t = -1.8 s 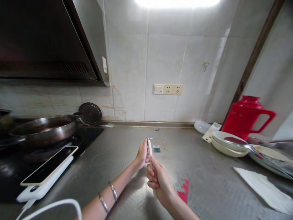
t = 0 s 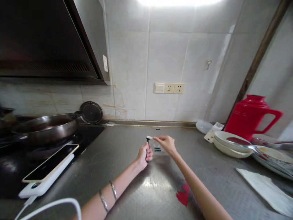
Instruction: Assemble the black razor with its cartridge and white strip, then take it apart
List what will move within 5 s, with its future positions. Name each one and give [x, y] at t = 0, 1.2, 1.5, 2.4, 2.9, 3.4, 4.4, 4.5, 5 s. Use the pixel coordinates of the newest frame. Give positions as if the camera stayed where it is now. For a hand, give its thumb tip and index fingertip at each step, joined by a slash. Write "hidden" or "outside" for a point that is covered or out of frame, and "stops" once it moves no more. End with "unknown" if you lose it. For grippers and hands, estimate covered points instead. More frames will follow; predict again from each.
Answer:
white toothbrush: [158, 139] [164, 140] [159, 140] [162, 139] [165, 137] [160, 145] [154, 160] stops
right hand: [155, 137]/[156, 141] [159, 138]/[161, 136] [156, 138]/[158, 135] [159, 137]/[161, 135] [163, 136]/[162, 134] [158, 143]/[158, 146] [155, 150]/[157, 155] [158, 146]/[159, 150] [159, 147]/[158, 147]

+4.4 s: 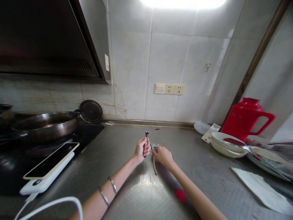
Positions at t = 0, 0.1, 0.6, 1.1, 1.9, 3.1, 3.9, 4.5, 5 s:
green and black razor cartridge: [157, 147] [157, 147] [156, 147] [156, 147] [155, 140] [151, 133] stops
left hand: [148, 137]/[148, 142] [148, 137]/[148, 142] [148, 137]/[148, 142] [147, 137]/[147, 141] [145, 136]/[146, 140] [153, 142]/[151, 142] stops
right hand: [154, 150]/[157, 154] [157, 145]/[159, 149] [158, 147]/[157, 147] [158, 147]/[157, 148] [158, 141]/[156, 143] [155, 134]/[152, 133] [154, 135]/[151, 134] stops

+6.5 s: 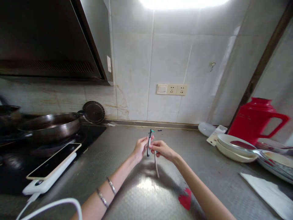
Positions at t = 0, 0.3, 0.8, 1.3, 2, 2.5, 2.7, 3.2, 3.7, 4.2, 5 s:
black razor handle: [149, 144] [151, 147] [150, 154] [150, 157] stops
green and black razor cartridge: [152, 131] [150, 137] [147, 146] [148, 147] [147, 146] [147, 146] [147, 146] [147, 146] hidden hidden hidden
green and black razor cartridge: [160, 130] [160, 130] [160, 130] [160, 130] [160, 130] [159, 129] [159, 130] [160, 128] [157, 142] [156, 147] [158, 147]
left hand: [150, 138]/[153, 138] [133, 138]/[135, 135] [133, 139]/[135, 136] [136, 141]/[138, 139] [141, 143]/[142, 142] [141, 143]/[142, 142] [141, 144]/[142, 142] [141, 144]/[143, 143] [153, 144]/[153, 147] [156, 147]/[154, 151] [154, 147]/[153, 150]
right hand: [150, 146]/[149, 150] [151, 148]/[154, 153] [151, 156]/[153, 158] [152, 153]/[155, 156] [165, 132]/[163, 131] [161, 131]/[160, 131] [161, 130]/[159, 131] [162, 129]/[160, 129] [159, 144]/[156, 143] [157, 149]/[155, 148] [159, 149]/[157, 148]

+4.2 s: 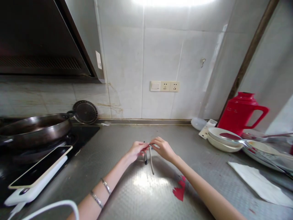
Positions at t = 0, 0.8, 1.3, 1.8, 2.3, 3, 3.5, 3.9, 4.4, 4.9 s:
green and black razor cartridge: [149, 144] [150, 144] [152, 143] [155, 141] [155, 143] [153, 137] [157, 138] [156, 143] [154, 145] [154, 145]
left hand: [150, 144]/[149, 148] [149, 144]/[148, 148] [150, 144]/[149, 148] [153, 141]/[152, 143] [155, 147]/[156, 146] [155, 138]/[154, 139] [153, 147]/[154, 139] [154, 149]/[155, 142] stops
right hand: [152, 146]/[149, 145] [154, 146]/[152, 145] [155, 145]/[154, 144] [158, 143]/[156, 142] [157, 143]/[154, 144] [156, 140]/[155, 139] [160, 141]/[159, 141] [159, 144]/[158, 144] [158, 145]/[156, 145] [157, 146]/[156, 145]

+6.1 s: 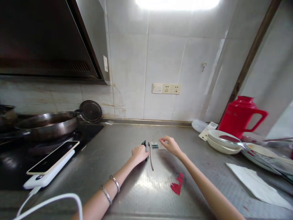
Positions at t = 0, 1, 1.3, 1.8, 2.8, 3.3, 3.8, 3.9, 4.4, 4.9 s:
black razor handle: [146, 151] [179, 145] [188, 150] [191, 155] [190, 152] stops
white toothbrush: [151, 156] [151, 156] [152, 155] [153, 152] [198, 150] [197, 153] stops
green and black razor cartridge: [143, 143] [172, 135] [182, 141] stops
green and black razor cartridge: [155, 145] [155, 145] [155, 145] [155, 145] [155, 145] [155, 145] [161, 146] [166, 147] hidden hidden
clear plastic cartridge case: [155, 145] [155, 145] [155, 145] [155, 145] [155, 144] [155, 144] [161, 145] [167, 148] [196, 140] [197, 147]
left hand: [147, 152]/[145, 152] [154, 152]/[150, 154] [152, 155]/[148, 156] [152, 152]/[151, 154] [156, 149]/[153, 139] [154, 149]/[154, 140] [160, 150]/[161, 140] [165, 153]/[166, 141] [157, 148]/[158, 140] [154, 147]/[155, 141]
right hand: [161, 140]/[159, 142] [175, 140]/[174, 139] [184, 145]/[185, 146] [182, 143]/[180, 143] [192, 145]/[190, 145] [190, 148]/[191, 149] [178, 150]/[174, 141] [172, 156]/[167, 143] [194, 147]/[190, 140] [201, 151]/[196, 144]

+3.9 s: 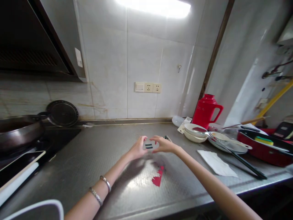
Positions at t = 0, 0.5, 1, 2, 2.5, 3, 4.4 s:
black razor handle: [169, 146] [169, 146] [169, 146] [169, 146] [169, 146] [169, 146] [142, 133]
green and black razor cartridge: [164, 138] [164, 138] [164, 138] [164, 138] [164, 138] [164, 138] [136, 128]
green and black razor cartridge: [148, 145] hidden hidden [175, 141] stops
clear plastic cartridge case: [148, 145] [174, 135] [176, 141] stops
left hand: [147, 150]/[148, 139] [139, 147]/[140, 139] [137, 146]/[138, 140] [108, 148]/[110, 144] [108, 149]/[110, 145] [108, 149]/[110, 145] [138, 134]/[137, 141]
right hand: [153, 152]/[149, 140] [173, 141]/[170, 135] [179, 144]/[175, 138] [152, 144]/[151, 141] [152, 145]/[151, 142] [153, 144]/[152, 141] [145, 136]/[144, 135]

